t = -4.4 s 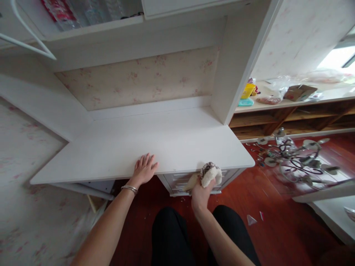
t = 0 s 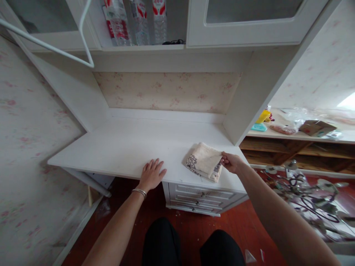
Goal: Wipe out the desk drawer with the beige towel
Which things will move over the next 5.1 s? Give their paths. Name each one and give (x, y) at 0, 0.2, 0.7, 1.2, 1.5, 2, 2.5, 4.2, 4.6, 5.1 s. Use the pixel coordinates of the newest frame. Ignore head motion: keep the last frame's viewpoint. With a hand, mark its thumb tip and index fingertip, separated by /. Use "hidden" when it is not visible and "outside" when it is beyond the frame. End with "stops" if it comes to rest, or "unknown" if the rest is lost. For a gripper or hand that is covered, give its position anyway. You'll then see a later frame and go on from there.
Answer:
right hand: (222, 153)/(225, 155) (219, 154)/(219, 161) (208, 158)/(209, 163) (214, 164)/(209, 150) (193, 150)/(195, 144) (199, 156)/(204, 149) (246, 173)/(246, 169) (250, 183)/(248, 180) (252, 186)/(252, 182) (249, 191)/(251, 180)

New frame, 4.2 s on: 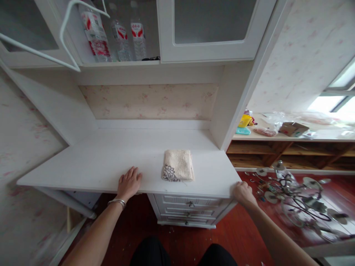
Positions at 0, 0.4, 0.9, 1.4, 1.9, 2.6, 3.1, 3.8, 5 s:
right hand: (235, 186)/(235, 183) (238, 189)/(238, 185) (236, 195)/(237, 183) (235, 190)/(239, 184) (237, 184)/(239, 182) (233, 189)/(239, 183) (237, 189)/(239, 183) (233, 191)/(239, 182) unknown

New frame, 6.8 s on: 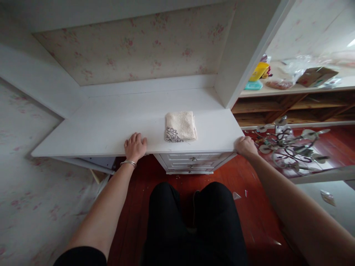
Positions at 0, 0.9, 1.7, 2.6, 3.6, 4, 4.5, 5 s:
white-fronted wooden desk drawer: (193, 157) (193, 157) (193, 157) hidden (194, 157) (199, 170) (200, 180) (201, 191)
left hand: (145, 139)/(141, 134) (144, 140)/(141, 134) (144, 141)/(141, 135) (143, 141)/(142, 136) (143, 141)/(141, 137) (143, 141)/(142, 137) (161, 131)/(159, 135) (178, 133)/(174, 132)

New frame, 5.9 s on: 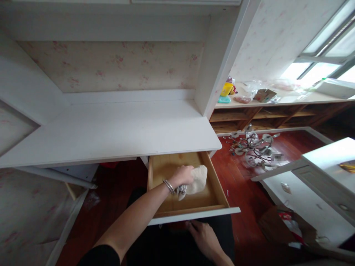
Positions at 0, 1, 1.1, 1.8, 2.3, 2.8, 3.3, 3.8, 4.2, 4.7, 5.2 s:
beige towel with dark pattern: (192, 181) (188, 171) (184, 168) (194, 162) (202, 186) (196, 196) (168, 197) (157, 181) (157, 164) (157, 161) (164, 164)
left hand: (191, 178)/(195, 173) (194, 183)/(193, 172) (192, 172)/(190, 167) (203, 157)/(201, 149) (209, 196)/(212, 192) (198, 212)/(199, 205) (172, 208)/(169, 208) (174, 197)/(172, 193) (168, 169)/(165, 168) (168, 162)/(165, 159) (172, 168)/(169, 167)
right hand: (189, 221)/(187, 230) (188, 221)/(184, 226) (188, 221)/(184, 226) (186, 222)/(186, 232) (188, 220)/(184, 221) (189, 222)/(186, 230) (188, 222)/(188, 234) (188, 222)/(189, 233) (188, 221)/(187, 230) stops

